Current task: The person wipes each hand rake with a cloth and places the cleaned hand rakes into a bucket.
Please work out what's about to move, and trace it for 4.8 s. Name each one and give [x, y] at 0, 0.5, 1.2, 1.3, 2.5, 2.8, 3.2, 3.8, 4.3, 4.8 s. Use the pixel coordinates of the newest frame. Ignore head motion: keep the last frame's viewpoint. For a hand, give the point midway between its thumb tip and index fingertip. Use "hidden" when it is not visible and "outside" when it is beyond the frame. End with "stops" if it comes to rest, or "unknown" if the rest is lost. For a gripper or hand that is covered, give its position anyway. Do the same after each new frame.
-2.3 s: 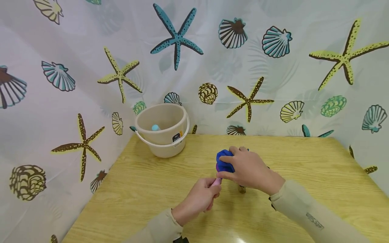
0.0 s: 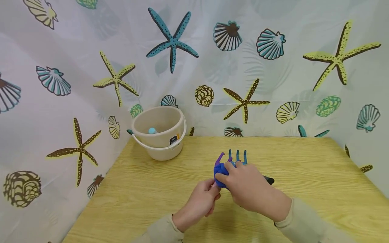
blue cloth with black trim: [224, 174] [232, 166] [239, 165] [239, 168] [229, 164] [231, 162] [228, 168] [236, 164] [234, 175] [244, 167]
left hand: [222, 185] [220, 183] [223, 187] [223, 188] [222, 186] [224, 192] stops
right hand: [224, 180] [228, 168] [235, 164] [236, 170] [227, 165] [230, 163] [227, 170] [231, 161] [231, 176] [238, 165]

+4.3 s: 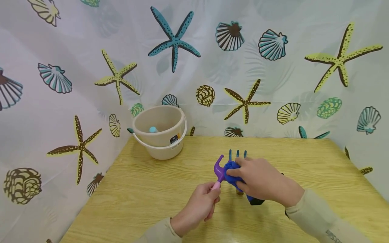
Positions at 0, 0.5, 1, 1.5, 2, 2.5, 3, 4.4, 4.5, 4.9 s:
purple hand rake with pink handle: [219, 182] [220, 183] [220, 182] [216, 180] [215, 175] [215, 184] [220, 184] [227, 187] stops
blue cloth with black trim: [235, 175] [244, 167] [240, 170] [232, 172] [231, 165] [221, 172] [227, 163] [234, 168] [237, 166] [238, 171]
left hand: [222, 188] [223, 190] [222, 189] [221, 183] [220, 179] [222, 184] [223, 190] [227, 195] stops
right hand: [232, 176] [239, 165] [235, 168] [228, 174] [225, 167] [218, 174] [222, 163] [234, 170] [235, 168] [235, 173]

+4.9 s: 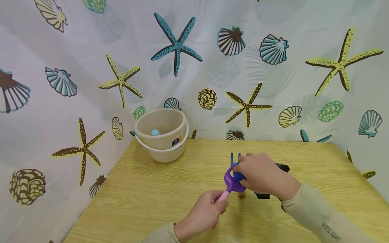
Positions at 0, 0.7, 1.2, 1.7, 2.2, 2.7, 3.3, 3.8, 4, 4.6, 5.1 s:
blue cloth with black trim: [239, 173] [246, 171] [237, 177] [245, 171] [231, 173] [243, 167] [248, 180] [243, 184] [246, 176] [255, 171] [257, 171]
left hand: [229, 198] [231, 199] [230, 197] [232, 196] [231, 195] [230, 199] [233, 196] [229, 195] [227, 195] [225, 191] [228, 196]
right hand: [236, 175] [243, 173] [239, 180] [244, 174] [232, 177] [238, 165] [243, 180] [240, 185] [240, 175] [241, 157] [242, 158]

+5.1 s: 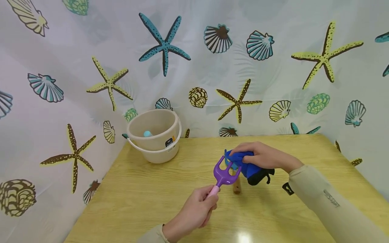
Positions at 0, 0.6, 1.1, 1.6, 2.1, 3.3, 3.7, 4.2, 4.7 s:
purple hand rake with pink handle: [218, 186] [225, 187] [226, 188] [218, 183] [219, 187] [227, 191] [227, 186] [226, 188] [218, 182]
blue cloth with black trim: [249, 166] [256, 168] [261, 165] [257, 174] [226, 176] [225, 168] [224, 170] [236, 164] [224, 170]
right hand: [234, 155] [241, 157] [249, 160] [246, 168] [223, 178] [227, 177] [227, 177] [230, 162] [223, 172]

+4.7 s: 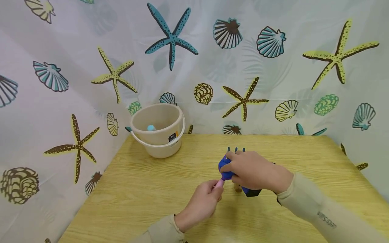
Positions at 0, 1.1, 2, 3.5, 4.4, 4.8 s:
purple hand rake with pink handle: [222, 180] [212, 173] [174, 129] hidden [170, 117] [170, 117]
blue cloth with black trim: [229, 169] [223, 170] [249, 169] [266, 188] [274, 177] [268, 170]
blue hand rake with wooden handle: [238, 185] [238, 185] [238, 185] [238, 185] [238, 185] [241, 166]
left hand: [224, 187] [216, 177] [175, 136] unknown
right hand: [227, 171] [220, 172] [238, 164] [254, 189] [262, 174] [257, 167]

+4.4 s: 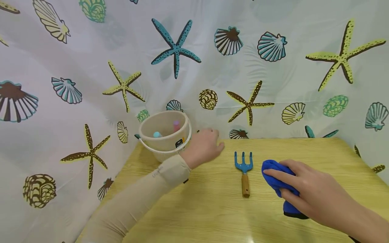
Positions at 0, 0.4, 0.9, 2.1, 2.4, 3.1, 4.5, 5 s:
blue cloth with black trim: [282, 182] [275, 176] [272, 176] [233, 172] [231, 172] [230, 178] [233, 177] [238, 179]
blue hand rake with wooden handle: [244, 173] [245, 172] [242, 171] [215, 182] [215, 183] [217, 184] stops
left hand: [219, 143] [247, 183] [242, 180] [222, 186] [225, 188] [226, 192] stops
right hand: [269, 179] [264, 172] [262, 172] [228, 171] [228, 175] [226, 172] [230, 175] [236, 179]

